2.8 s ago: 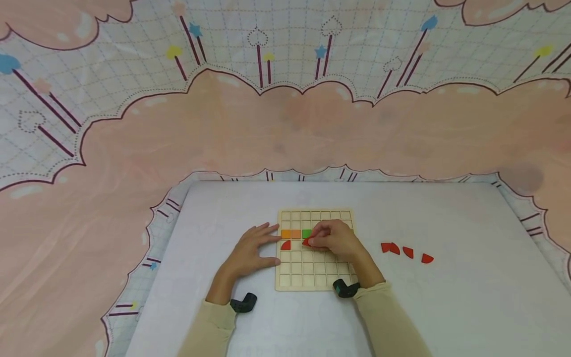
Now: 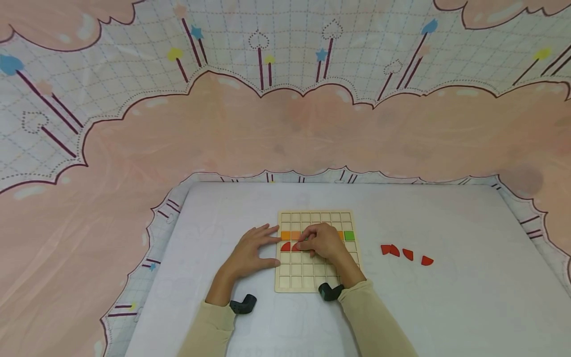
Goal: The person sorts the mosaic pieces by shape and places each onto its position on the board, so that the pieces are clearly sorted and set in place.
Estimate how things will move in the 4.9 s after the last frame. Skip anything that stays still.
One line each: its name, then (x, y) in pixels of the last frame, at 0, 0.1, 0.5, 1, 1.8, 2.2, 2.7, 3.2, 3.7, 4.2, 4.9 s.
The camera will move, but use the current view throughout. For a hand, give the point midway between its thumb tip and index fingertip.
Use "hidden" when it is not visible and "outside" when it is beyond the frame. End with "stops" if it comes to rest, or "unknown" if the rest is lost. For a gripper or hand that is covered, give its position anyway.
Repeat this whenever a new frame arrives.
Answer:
red quarter-circle mosaic piece: (385, 249) (385, 249) (385, 249) (385, 249) (385, 249) (385, 249) (385, 249) (385, 250) (386, 248) (384, 244) (370, 237)
right hand: (292, 244) (292, 244) (292, 245) (293, 246) (335, 234) (369, 230) (378, 244) (378, 249) (379, 249) (378, 244) (363, 237)

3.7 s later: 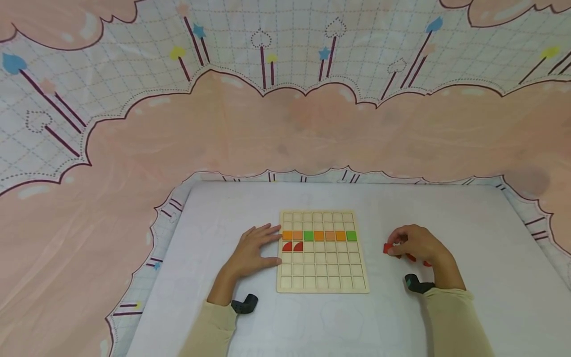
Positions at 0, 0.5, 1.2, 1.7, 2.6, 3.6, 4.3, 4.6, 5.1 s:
red quarter-circle mosaic piece: (388, 248) (386, 244) (373, 237) (350, 235) (312, 238) (309, 245) stops
right hand: (381, 249) (380, 243) (366, 237) (342, 232) (309, 235) (305, 241) stops

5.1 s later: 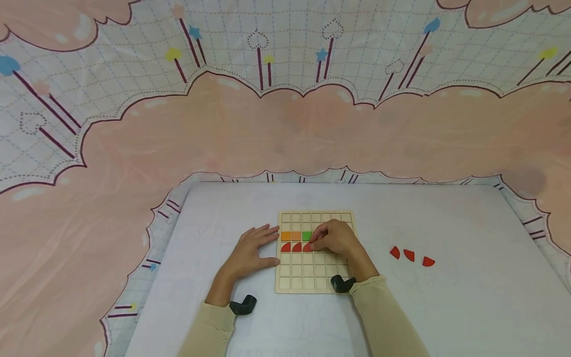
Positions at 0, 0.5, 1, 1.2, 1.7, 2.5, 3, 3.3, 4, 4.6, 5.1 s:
red quarter-circle mosaic piece: (410, 255) (410, 255) (410, 255) (410, 255) (410, 255) (410, 255) (410, 255) (400, 251) (387, 244) stops
red quarter-circle mosaic piece: (428, 262) (428, 262) (428, 262) (428, 262) (428, 262) (428, 262) (416, 256) (407, 253) (394, 249) (385, 243) (358, 240)
right hand: (305, 244) (307, 244) (319, 240) (330, 237) (368, 238) (415, 254) (410, 257) (401, 254) (389, 251) (375, 244) (350, 239)

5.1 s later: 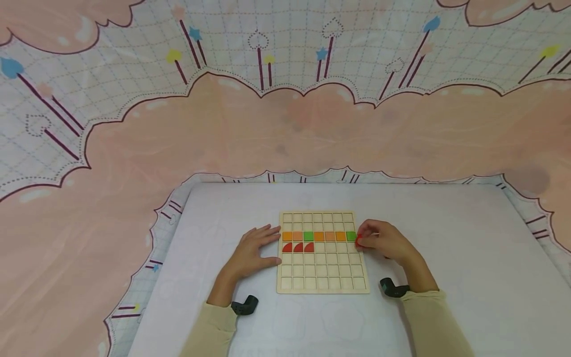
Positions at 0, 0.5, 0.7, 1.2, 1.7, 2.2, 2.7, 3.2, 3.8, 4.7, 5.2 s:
red quarter-circle mosaic piece: (360, 240) (332, 242) (325, 242) (319, 243) (320, 244) stops
right hand: (352, 239) (327, 240) (320, 240) (314, 240) (315, 242) (316, 245) (316, 246) (316, 246) (317, 247) stops

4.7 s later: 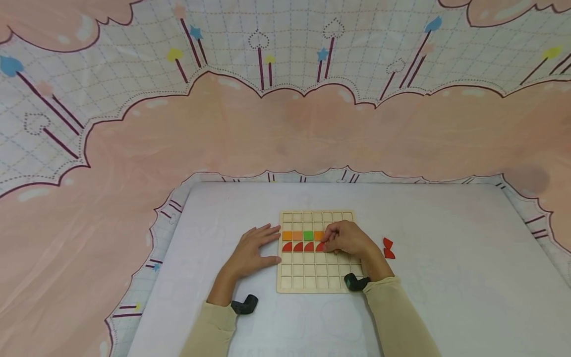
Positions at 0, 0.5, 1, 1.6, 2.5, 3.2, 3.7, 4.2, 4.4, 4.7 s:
red quarter-circle mosaic piece: (387, 243) (387, 243) hidden hidden (386, 242) (388, 239) (378, 235) (353, 237) (345, 239) (335, 241)
right hand: (318, 246) (321, 245) (340, 243) (374, 241) (381, 246) (383, 240) (367, 233) (346, 235) (341, 235) (332, 239)

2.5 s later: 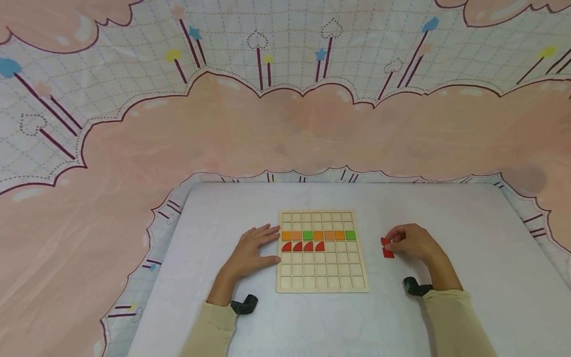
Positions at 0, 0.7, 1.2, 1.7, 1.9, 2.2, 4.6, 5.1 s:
red quarter-circle mosaic piece: (385, 241) (387, 238) (377, 234) (352, 236) (344, 238) (334, 241) (331, 246) (331, 246)
right hand: (380, 245) (382, 239) (366, 232) (346, 234) (340, 234) (332, 238) (328, 246) (338, 243)

